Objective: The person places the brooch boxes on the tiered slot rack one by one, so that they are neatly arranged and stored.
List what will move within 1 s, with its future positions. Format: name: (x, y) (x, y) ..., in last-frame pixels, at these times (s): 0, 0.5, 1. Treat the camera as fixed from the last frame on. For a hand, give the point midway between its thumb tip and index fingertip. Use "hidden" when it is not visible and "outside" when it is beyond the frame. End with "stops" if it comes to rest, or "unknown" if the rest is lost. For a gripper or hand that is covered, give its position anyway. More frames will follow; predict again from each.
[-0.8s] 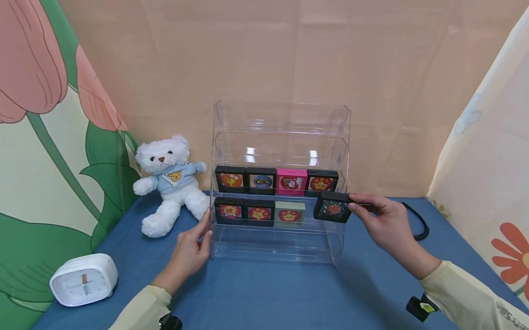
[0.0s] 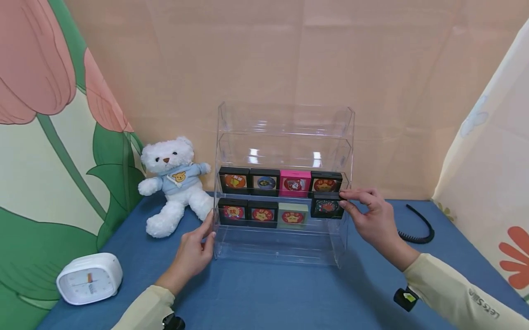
black brooch box with red and green brooch: (327, 206) (324, 214) (323, 217)
right hand: (338, 198) (333, 208) (331, 211)

